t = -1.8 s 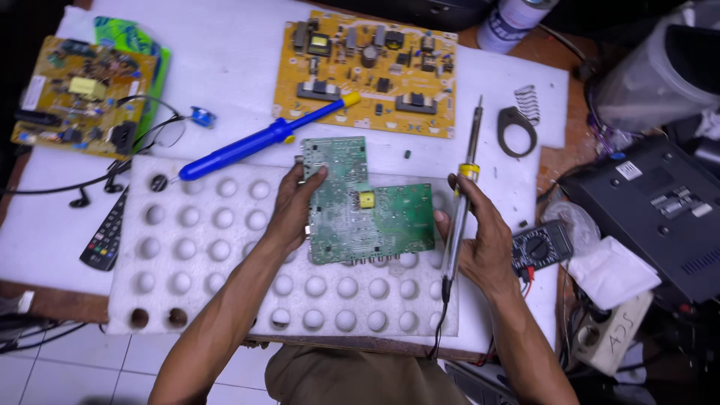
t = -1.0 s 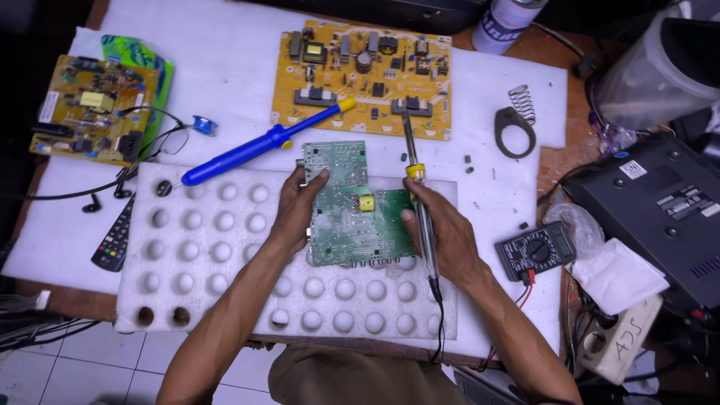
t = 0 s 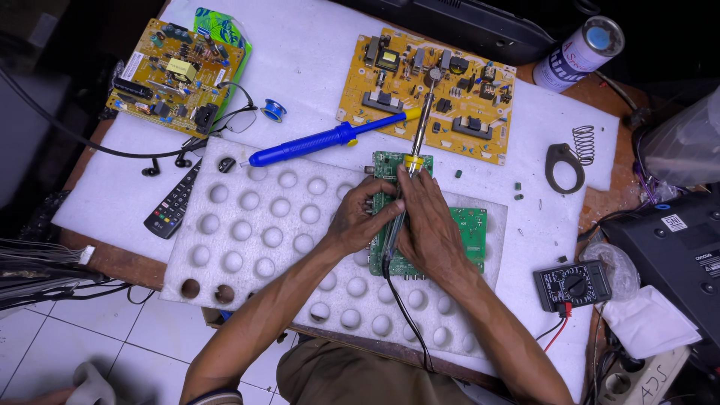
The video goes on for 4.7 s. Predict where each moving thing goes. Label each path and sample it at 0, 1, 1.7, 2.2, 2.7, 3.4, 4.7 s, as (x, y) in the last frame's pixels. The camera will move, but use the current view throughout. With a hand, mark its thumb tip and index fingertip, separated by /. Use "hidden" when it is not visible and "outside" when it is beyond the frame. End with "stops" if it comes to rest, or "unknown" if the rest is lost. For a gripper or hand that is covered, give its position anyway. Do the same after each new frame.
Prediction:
green L-shaped circuit board: (419, 223) (423, 228) (424, 223) (423, 225) (424, 225) (427, 226) (415, 206)
soldering iron with yellow collar: (407, 186) (402, 188) (403, 186) (403, 186) (402, 186) (424, 188) (471, 188)
left hand: (405, 205)/(400, 194) (404, 205)/(395, 199) (404, 203)/(401, 199) (403, 202)/(400, 199) (403, 203)/(398, 201) (412, 199)/(415, 191) (371, 172)/(355, 178)
right hand: (402, 217)/(398, 170) (421, 241)/(424, 207) (416, 242)/(415, 213) (469, 277)/(460, 230) (525, 318)/(498, 301) (421, 228)/(424, 208) (453, 235)/(454, 211)

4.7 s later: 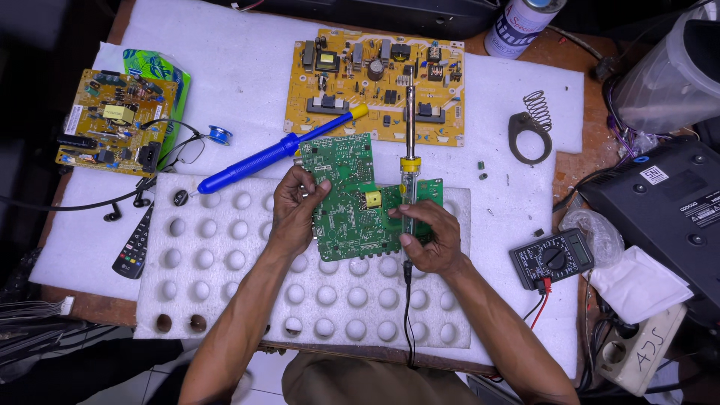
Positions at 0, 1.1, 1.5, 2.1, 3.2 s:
left hand: (320, 181)/(305, 189) (325, 179)/(310, 178) (326, 180)/(308, 175) (328, 187)/(312, 178) (339, 189)/(320, 168)

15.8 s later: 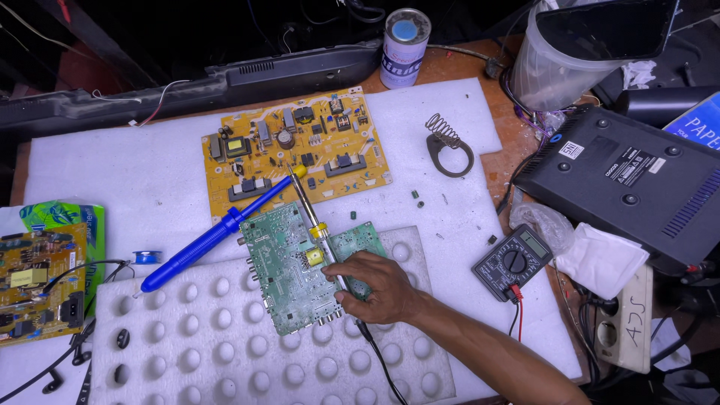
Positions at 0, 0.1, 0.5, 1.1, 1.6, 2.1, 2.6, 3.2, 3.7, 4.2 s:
green L-shaped circuit board: (311, 269) (311, 271) (313, 271) (322, 252) (327, 254) (336, 236) (333, 223) stops
soldering iron with yellow collar: (327, 247) (328, 250) (354, 231) (359, 211) (364, 203) (386, 195) stops
right hand: (336, 292)/(327, 270) (335, 293)/(327, 271) (381, 268)/(355, 255) (356, 252)/(359, 231) (359, 240)/(360, 217) (382, 239)/(385, 214) stops

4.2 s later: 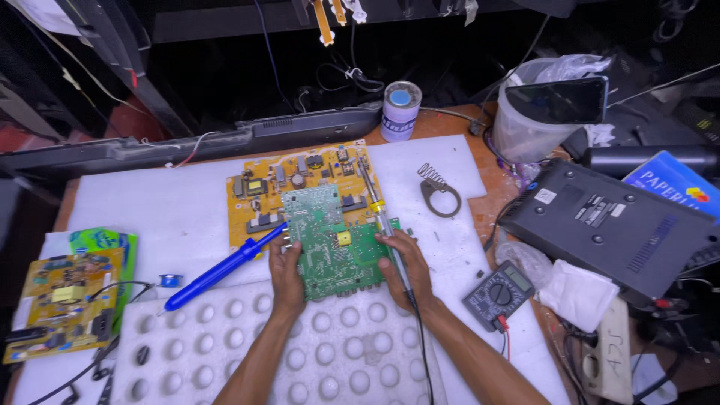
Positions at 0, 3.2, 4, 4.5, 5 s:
green L-shaped circuit board: (336, 247) (321, 253) (335, 258) (295, 241) (310, 249)
soldering iron with yellow collar: (385, 225) (405, 236) (410, 255) (404, 254) (385, 275)
left hand: (291, 243)/(287, 241) (340, 288)/(352, 273) (339, 316)/(332, 280) (290, 262)/(277, 257) (287, 256)/(276, 249)
right hand: (383, 260)/(384, 239) (391, 269)/(410, 264) (389, 302)/(407, 281) (385, 296)/(403, 272) (391, 300)/(388, 268)

